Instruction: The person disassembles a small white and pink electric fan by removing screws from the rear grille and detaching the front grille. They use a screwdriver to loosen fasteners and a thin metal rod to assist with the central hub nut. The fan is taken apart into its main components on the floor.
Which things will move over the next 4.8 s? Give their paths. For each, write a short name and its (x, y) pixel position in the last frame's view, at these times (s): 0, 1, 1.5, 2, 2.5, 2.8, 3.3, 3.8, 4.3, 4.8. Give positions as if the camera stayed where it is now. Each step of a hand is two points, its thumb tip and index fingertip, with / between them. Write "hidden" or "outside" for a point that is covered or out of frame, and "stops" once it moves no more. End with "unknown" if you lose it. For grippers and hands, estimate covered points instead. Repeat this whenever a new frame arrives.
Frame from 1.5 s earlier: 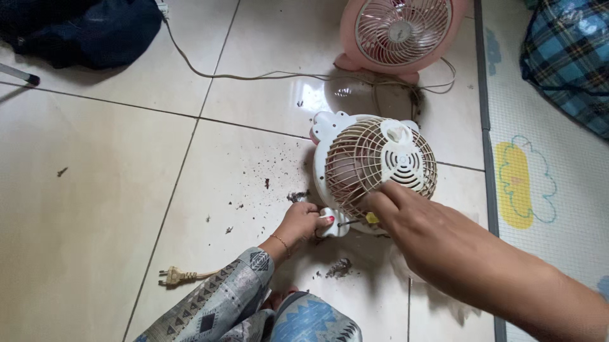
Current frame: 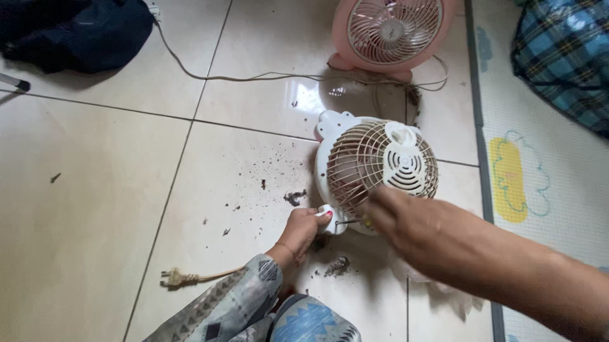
yellow-handled screwdriver: (364, 221) (374, 209) (367, 209) (358, 214) (350, 216) (362, 210) (374, 211) (369, 214) (358, 213) (358, 214)
right hand: (383, 232)/(366, 207) (390, 211)/(398, 202) (379, 205)/(397, 204) (377, 222)/(394, 213) (370, 225)/(372, 212) (379, 214)/(359, 197) (389, 216)/(389, 202) (385, 208)/(400, 216) (388, 210)/(397, 205) (381, 211)/(391, 207)

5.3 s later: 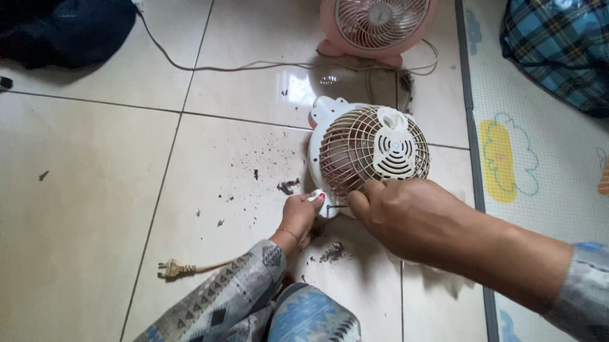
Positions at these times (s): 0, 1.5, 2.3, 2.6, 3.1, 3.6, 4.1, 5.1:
small white fan with grille: (368, 157) (371, 157) (367, 156) (358, 148) (337, 140) (342, 136) stops
yellow-handled screwdriver: (345, 206) (357, 196) (394, 149) (415, 126) (368, 139) (362, 147) (353, 149) (344, 165)
left hand: (322, 196)/(326, 199) (323, 193)/(324, 196) (308, 179)/(306, 179) (282, 144)/(283, 147) (286, 166)/(284, 153) (279, 141)/(285, 132) (254, 155)/(253, 148) (308, 175)/(297, 154)
right hand: (378, 211)/(369, 200) (362, 192)/(359, 175) (400, 147)/(407, 146) (454, 94)/(432, 116) (403, 125)/(384, 140) (396, 135)/(374, 140) (386, 124)/(366, 136) (326, 171)/(320, 167)

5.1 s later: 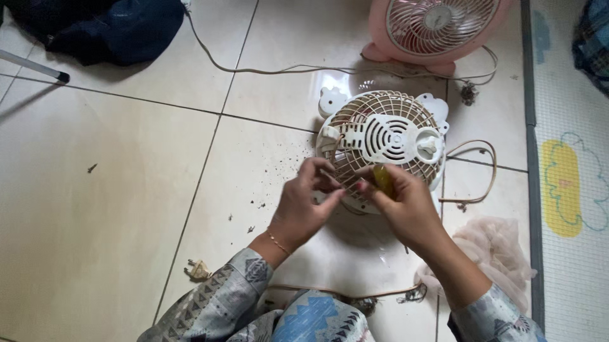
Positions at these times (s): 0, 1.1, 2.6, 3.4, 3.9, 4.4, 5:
yellow-handled screwdriver: (383, 182) (388, 208) (409, 202) (473, 177) (466, 211) (458, 212) (442, 197)
left hand: (343, 190)/(332, 168) (343, 198)/(346, 201) (369, 197)/(374, 196) (364, 200)/(370, 196) stops
right hand: (362, 188)/(356, 182) (378, 215)/(377, 207) (388, 199)/(389, 195) (463, 173)/(446, 184) (484, 216)/(494, 205) (471, 220)/(486, 206) (454, 204)/(454, 183)

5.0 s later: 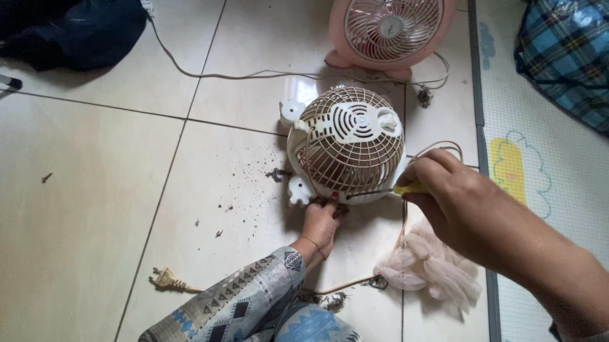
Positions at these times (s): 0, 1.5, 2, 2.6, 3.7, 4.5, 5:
yellow-handled screwdriver: (396, 190) (404, 194) (414, 199) (412, 199) (410, 205) (401, 194) (401, 203)
left hand: (334, 202)/(339, 201) (336, 200)/(340, 199) (335, 201)/(339, 200) (332, 200)/(336, 200) (332, 202)/(335, 209) (333, 203)/(336, 205) (333, 204)/(335, 212)
right hand: (405, 196)/(406, 177) (425, 200)/(418, 181) (431, 202)/(441, 191) (425, 206)/(441, 196) (431, 215)/(436, 213) (418, 192)/(428, 199) (430, 222)/(416, 202)

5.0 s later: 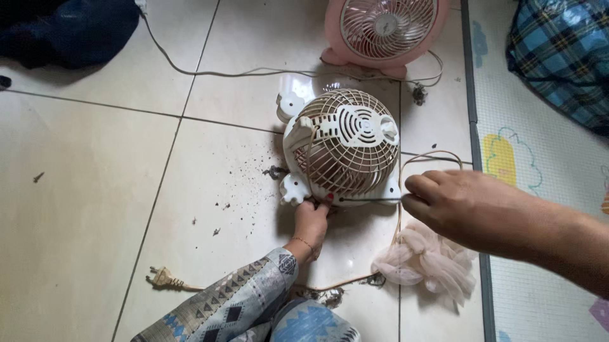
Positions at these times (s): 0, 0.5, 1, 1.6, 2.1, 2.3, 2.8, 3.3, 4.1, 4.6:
yellow-handled screwdriver: (397, 199) (395, 189) (401, 192) (432, 182) (442, 199) stops
left hand: (329, 200)/(331, 208) (326, 198)/(330, 202) (329, 194)/(332, 200) (320, 195)/(321, 198) (359, 230)/(319, 204) (380, 208)/(381, 173) (369, 178)/(386, 147) (367, 181)/(386, 147) stops
right hand: (425, 217)/(412, 197) (398, 190)/(404, 194) (434, 207)/(410, 191) (453, 194)/(451, 177) (461, 212)/(455, 197) (460, 206)/(459, 196) (458, 206)/(451, 192) (459, 208)/(452, 195) (466, 213)/(446, 193) (441, 190)/(457, 192)

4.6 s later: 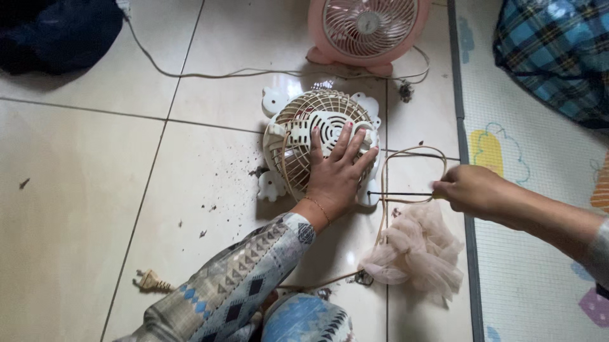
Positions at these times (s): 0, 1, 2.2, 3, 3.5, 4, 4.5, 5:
small white fan with grille: (321, 147) (325, 148) (319, 144) (322, 145) (337, 151) stops
yellow-handled screwdriver: (430, 195) (415, 192) (419, 189) (416, 162) (293, 133) (101, 115) (48, 137) (52, 146)
left hand: (362, 182)/(373, 148) (367, 189)/(376, 149) (360, 186)/(373, 148) (358, 162)/(364, 137) (258, 128)/(264, 115) (23, 133)/(23, 119) (34, 157)/(22, 147) (35, 167)/(37, 164)
right hand: (432, 187)/(447, 189) (444, 206)/(433, 193) (423, 185)/(425, 200) (412, 170)/(409, 185) (284, 142)/(275, 151) (87, 128)/(91, 139) (38, 148)/(46, 153) (43, 158)/(54, 161)

